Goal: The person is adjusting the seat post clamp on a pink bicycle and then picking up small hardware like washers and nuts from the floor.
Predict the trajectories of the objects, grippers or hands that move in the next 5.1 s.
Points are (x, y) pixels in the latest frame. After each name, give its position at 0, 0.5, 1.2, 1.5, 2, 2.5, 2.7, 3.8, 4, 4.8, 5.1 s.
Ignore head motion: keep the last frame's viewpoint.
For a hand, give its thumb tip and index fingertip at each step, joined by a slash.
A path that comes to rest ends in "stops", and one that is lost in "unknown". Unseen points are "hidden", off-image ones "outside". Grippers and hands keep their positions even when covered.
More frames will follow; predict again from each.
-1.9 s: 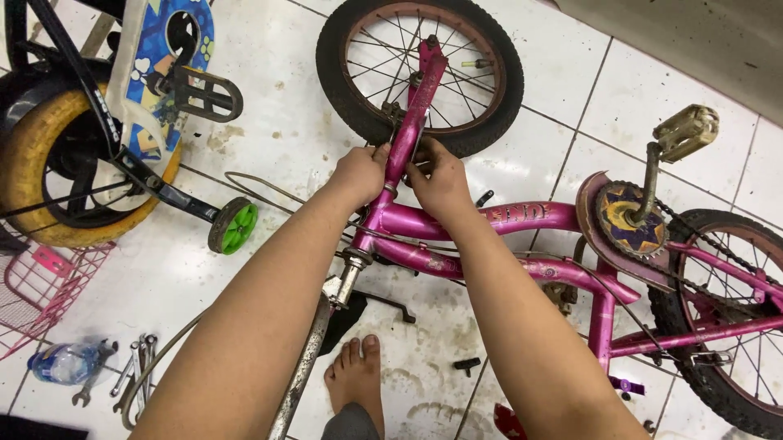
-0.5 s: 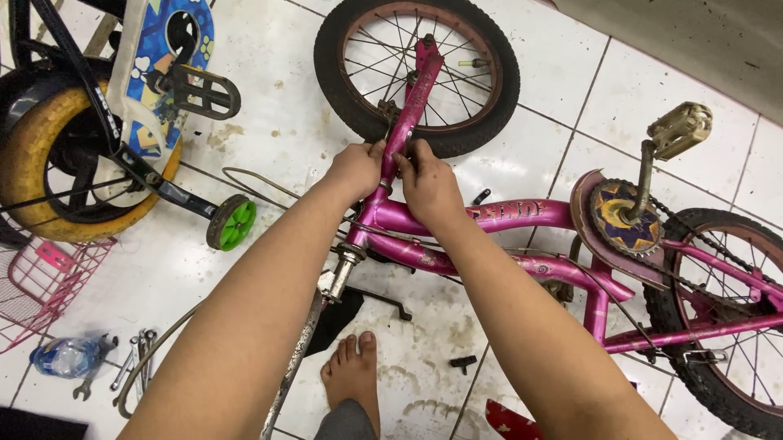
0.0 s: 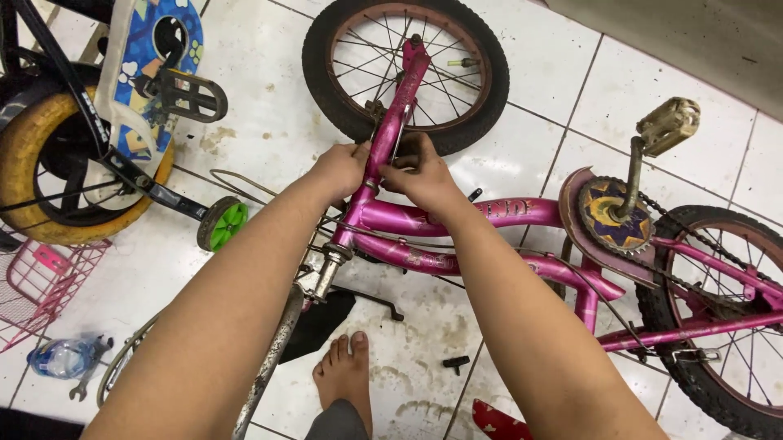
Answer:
small silver wrench: (398, 142) (392, 143) hidden hidden hidden (374, 157) (370, 163) (398, 136) (384, 152) (397, 133) (434, 145)
right hand: (380, 163)/(401, 145) (377, 176)/(391, 161) (385, 177)/(393, 172) (383, 183)/(384, 168) (385, 184)/(383, 172) (377, 165)/(378, 152) (376, 165)/(374, 156) (391, 149)/(395, 151) (377, 158)/(383, 157) (394, 146)/(400, 150) (436, 130)/(449, 118)

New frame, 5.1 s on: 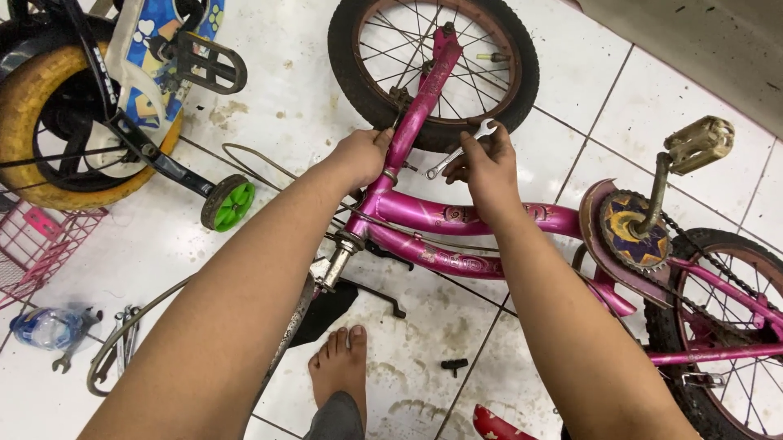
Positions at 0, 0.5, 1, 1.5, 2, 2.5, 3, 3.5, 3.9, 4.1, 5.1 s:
small silver wrench: (461, 149) (430, 138) (428, 140) (436, 142) (428, 144) (435, 140) (430, 138) (437, 141) (431, 145) (431, 151) (431, 154)
right hand: (466, 134)/(479, 123) (438, 134)/(430, 128) (439, 130)/(430, 127) (454, 118)/(437, 124) (426, 132)/(416, 138) (446, 117)/(439, 124) (435, 119)/(458, 111) (432, 126)/(449, 97) (436, 135)/(446, 108) (434, 145)/(447, 122) (430, 154)/(447, 143)

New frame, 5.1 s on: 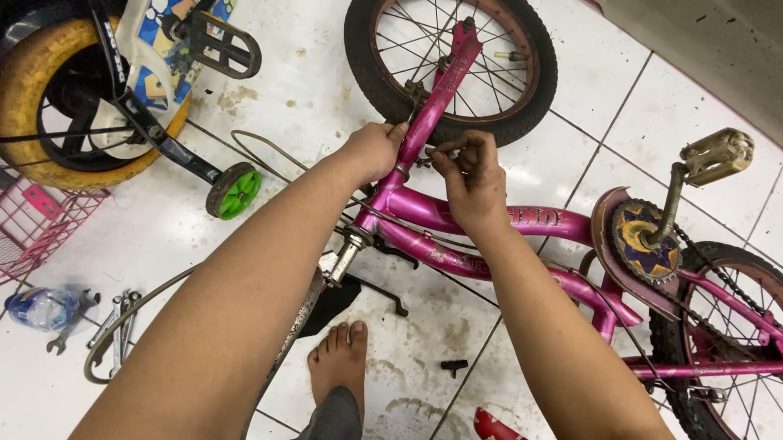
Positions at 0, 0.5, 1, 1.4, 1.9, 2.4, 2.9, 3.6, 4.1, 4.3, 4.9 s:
small silver wrench: (445, 152) (442, 149) (442, 138) (445, 136) (445, 133) (453, 142) (432, 161) (408, 179) (434, 147) (440, 131) (445, 134)
right hand: (444, 152)/(463, 141) (440, 147)/(454, 138) (444, 127)/(461, 112) (454, 116)/(471, 107) (457, 117)/(465, 96) (460, 127)/(470, 98) (430, 162)/(427, 149) (415, 199)/(399, 203) (430, 149)/(435, 140) (440, 123)/(454, 106) (450, 117)/(468, 110)

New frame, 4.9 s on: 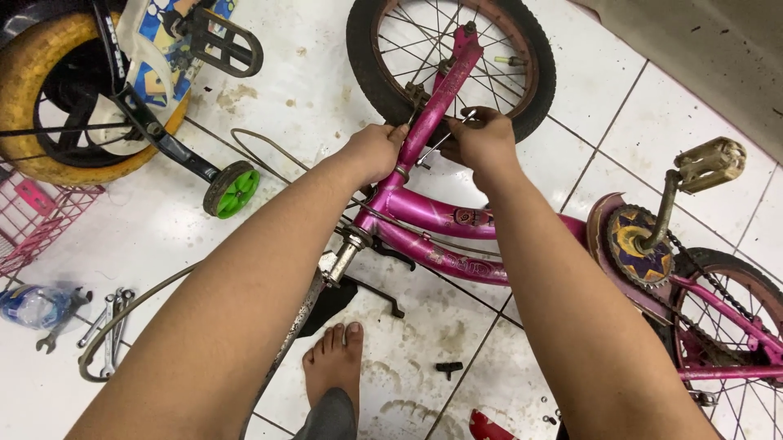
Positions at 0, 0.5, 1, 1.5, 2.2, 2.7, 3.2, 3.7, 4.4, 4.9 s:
small silver wrench: (445, 137) (446, 149) (446, 155) (450, 155) (451, 156) (450, 154) (440, 152) (443, 155) (438, 154) (441, 144)
left hand: (406, 129)/(405, 146) (407, 129)/(405, 146) (408, 135)/(408, 136) (399, 143)/(403, 130) (393, 159)/(404, 128) (394, 151)/(402, 126) (412, 134)/(404, 132) stops
right hand: (451, 119)/(468, 113) (453, 137)/(462, 112) (451, 153)/(461, 134) (455, 151)/(466, 134) (457, 149)/(470, 134) (455, 150)/(468, 135) (435, 154)/(439, 143) (447, 151)/(456, 149) (440, 150)/(448, 147) (443, 137)/(450, 128)

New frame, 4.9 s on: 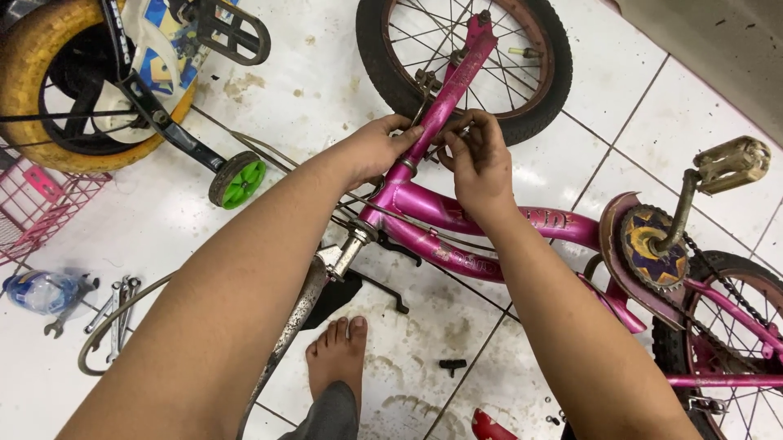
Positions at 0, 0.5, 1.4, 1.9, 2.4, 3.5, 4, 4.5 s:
small silver wrench: (450, 139) (458, 127) (458, 133) (456, 146) (454, 152) (439, 152) (446, 142) (471, 149)
right hand: (453, 132)/(460, 123) (463, 109)/(476, 97) (473, 115)/(483, 108) (465, 138)/(471, 123) (466, 141)/(474, 129) (435, 149)/(438, 146) (445, 133)/(452, 120) (488, 135)/(497, 119)

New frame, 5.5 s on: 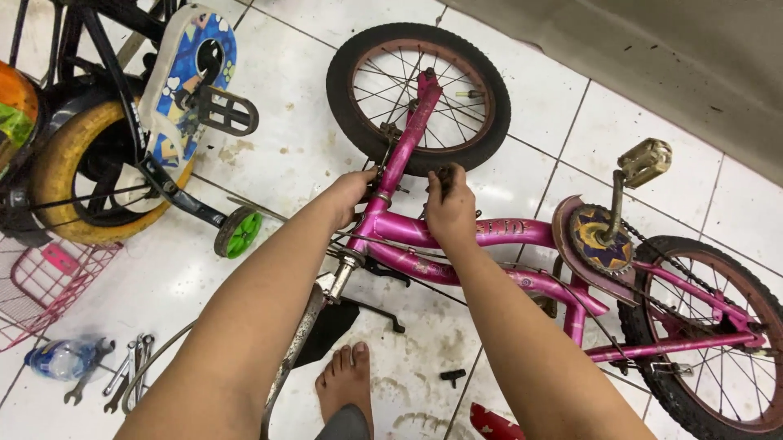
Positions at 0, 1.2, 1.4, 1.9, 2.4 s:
left hand: (378, 167)/(382, 178) (389, 162)/(385, 164) (387, 161)/(386, 161) (372, 155)/(369, 168) (396, 185)/(387, 180)
right hand: (429, 175)/(437, 171) (420, 186)/(426, 185) (420, 186)/(426, 183) (420, 185)/(427, 181) (428, 179)/(434, 173)

